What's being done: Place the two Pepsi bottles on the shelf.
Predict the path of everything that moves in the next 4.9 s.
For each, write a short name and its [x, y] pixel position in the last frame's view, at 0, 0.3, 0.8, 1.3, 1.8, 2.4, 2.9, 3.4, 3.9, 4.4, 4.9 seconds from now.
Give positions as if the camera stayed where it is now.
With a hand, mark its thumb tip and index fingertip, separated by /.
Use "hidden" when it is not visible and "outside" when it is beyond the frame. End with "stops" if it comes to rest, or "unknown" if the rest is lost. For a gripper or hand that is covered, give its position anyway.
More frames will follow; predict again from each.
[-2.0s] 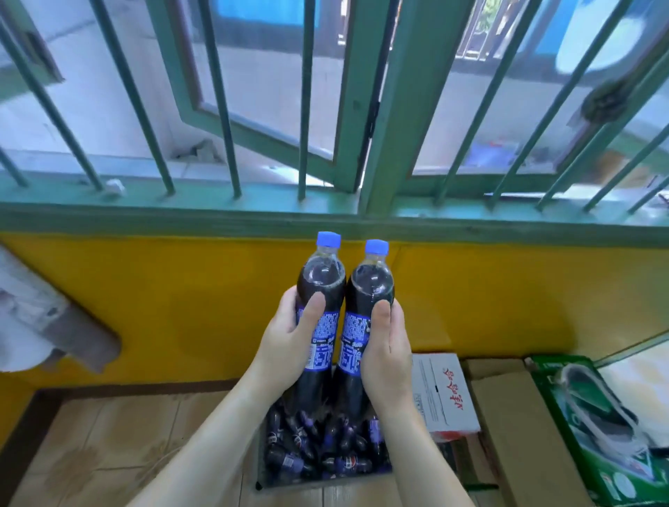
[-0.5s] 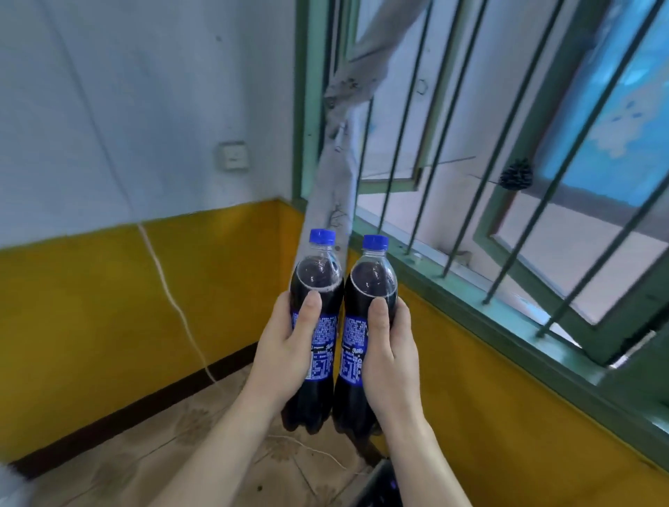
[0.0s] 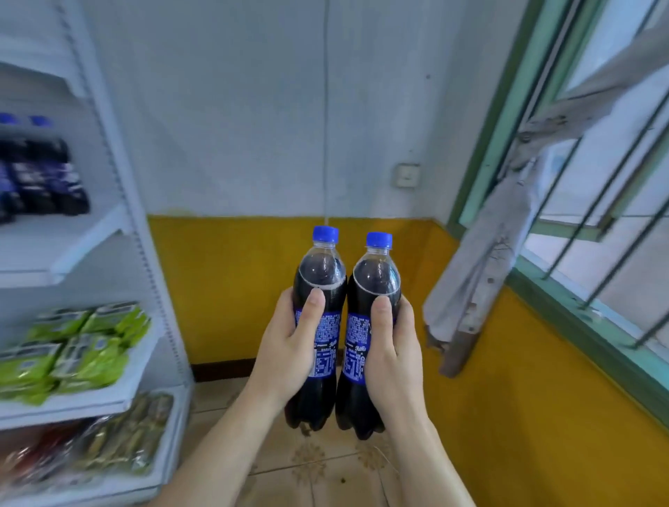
Pepsi bottle with blue cap: [317, 328] [167, 358] outside outside outside outside outside outside outside outside [3, 185]
Pepsi bottle with blue cap: [368, 335] [213, 357] [18, 374] outside outside outside outside outside outside outside [6, 176]
left hand: [309, 293]/[317, 282] [145, 311]/[169, 302] outside outside outside outside outside outside outside outside outside
right hand: [372, 303]/[369, 286] [228, 313]/[237, 293] [17, 324]/[33, 307] outside outside outside outside outside outside outside/[24, 209] [13, 218]/[38, 204]

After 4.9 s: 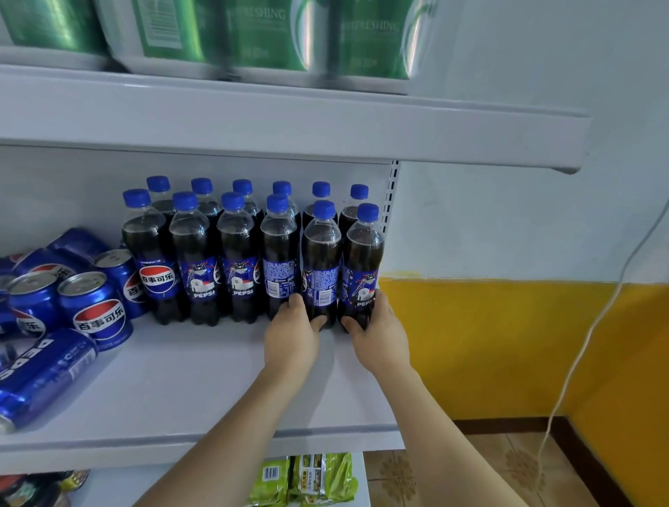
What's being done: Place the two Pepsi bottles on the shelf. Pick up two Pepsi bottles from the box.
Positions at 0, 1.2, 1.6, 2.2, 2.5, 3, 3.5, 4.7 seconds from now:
left hand: [321, 313]/[298, 308] [320, 305]/[299, 306] [332, 294]/[322, 292] [469, 340]/[466, 323] outside/[663, 472] unknown
right hand: [347, 316]/[366, 295] [344, 308]/[363, 286] [366, 296]/[389, 274] [532, 378]/[576, 353] outside unknown

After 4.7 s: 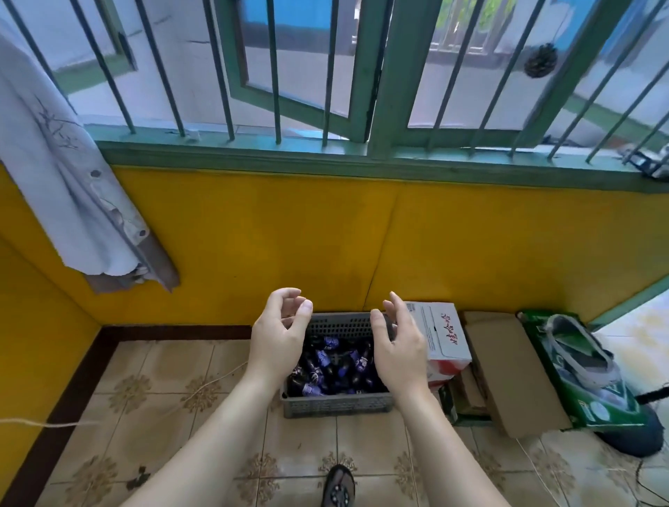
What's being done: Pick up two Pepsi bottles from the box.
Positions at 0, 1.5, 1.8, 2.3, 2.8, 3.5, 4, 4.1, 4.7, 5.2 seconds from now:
Pepsi bottle with blue cap: hidden [343, 349] [347, 354] [346, 353] [335, 344] [330, 344] [331, 334] [332, 327] [340, 264] [332, 216]
Pepsi bottle with blue cap: hidden [356, 346] [356, 346] [358, 347] [355, 346] [341, 342] [342, 333] [344, 326] [362, 253] [361, 205]
left hand: [309, 298]/[305, 289] [344, 353]/[335, 343] [348, 363]/[339, 351] [347, 361]/[341, 351] [336, 346]/[329, 337] [330, 331]/[330, 328] [328, 315]/[333, 315] [328, 308]/[333, 308] [352, 243]/[340, 235] [342, 187]/[334, 179]
right hand: [376, 306]/[391, 288] [357, 370]/[355, 350] [358, 379]/[353, 357] [360, 373]/[351, 361] [354, 375]/[348, 357] [342, 343]/[344, 337] [348, 326]/[350, 323] [351, 320]/[351, 316] [370, 249]/[370, 250] [370, 194]/[367, 199]

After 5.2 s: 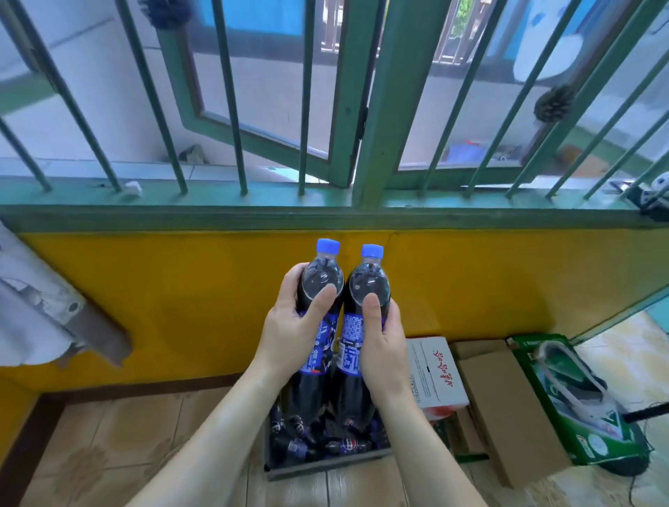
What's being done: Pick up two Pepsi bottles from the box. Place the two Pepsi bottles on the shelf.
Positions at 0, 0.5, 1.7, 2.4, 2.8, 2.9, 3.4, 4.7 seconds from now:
Pepsi bottle with blue cap: [317, 329] [254, 341] hidden hidden hidden hidden hidden hidden
Pepsi bottle with blue cap: [362, 335] [317, 343] hidden hidden hidden hidden hidden hidden
left hand: [330, 288]/[316, 266] [258, 273]/[250, 262] unknown
right hand: [370, 295]/[363, 288] [323, 284]/[317, 263] unknown

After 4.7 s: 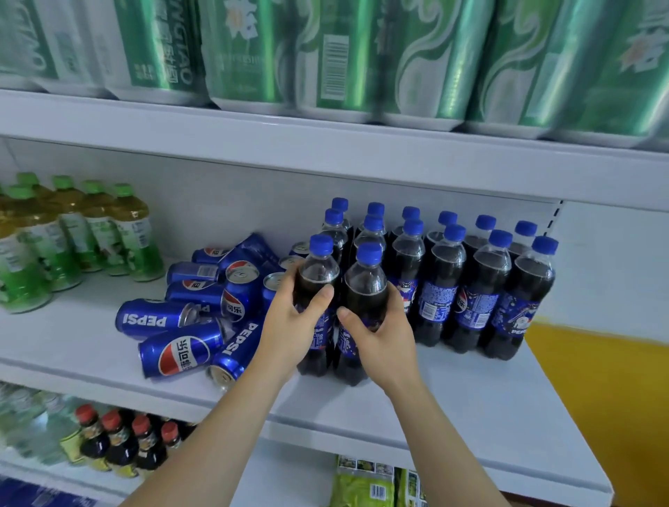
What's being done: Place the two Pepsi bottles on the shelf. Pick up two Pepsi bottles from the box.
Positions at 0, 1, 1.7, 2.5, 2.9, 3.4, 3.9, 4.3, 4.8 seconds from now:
Pepsi bottle with blue cap: [316, 304] [316, 294] [320, 286] [308, 288] [308, 288] hidden hidden hidden hidden
Pepsi bottle with blue cap: [362, 314] [358, 302] [361, 294] [348, 298] [348, 298] hidden hidden hidden hidden
left hand: [331, 287]/[322, 258] [316, 335]/[302, 326] [320, 329]/[307, 315] [351, 325]/[342, 308] [441, 363]/[439, 341] outside unknown
right hand: [341, 309]/[373, 277] [340, 348]/[375, 319] [341, 338]/[375, 315] [391, 331]/[410, 310] [526, 407]/[548, 374] unknown

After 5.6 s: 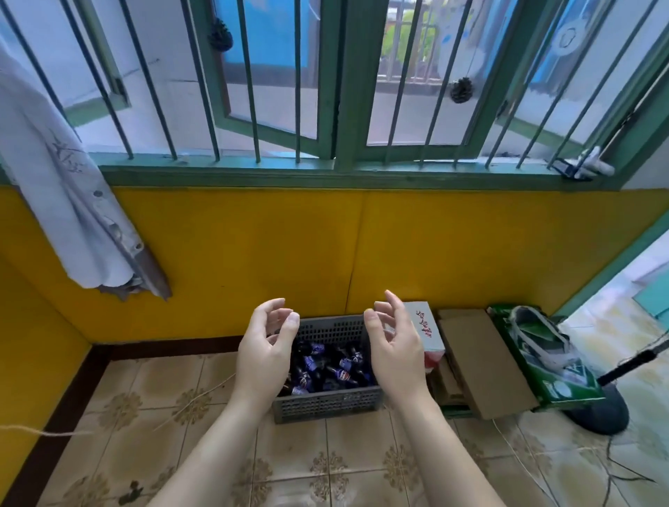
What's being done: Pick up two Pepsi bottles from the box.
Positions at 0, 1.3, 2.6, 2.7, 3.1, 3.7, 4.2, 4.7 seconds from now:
Pepsi bottle with blue cap: hidden [285, 322] [290, 346] [290, 344] [292, 343] [293, 340] [299, 336] [300, 334]
Pepsi bottle with blue cap: hidden [303, 320] [312, 343] [316, 339] [322, 350] [321, 352] [314, 340] [313, 334]
left hand: [293, 314]/[287, 300] [292, 321]/[286, 318] [296, 344]/[285, 337] [296, 343]/[286, 336] [298, 342]/[287, 334] [300, 337]/[290, 329] [301, 326]/[295, 323] [295, 318]/[298, 319]
right hand: [371, 309]/[383, 289] [304, 325]/[313, 311] [304, 348]/[310, 334] [308, 342]/[315, 330] [325, 356]/[330, 350] [319, 360]/[325, 357] [313, 343]/[314, 339] [315, 327]/[316, 324]

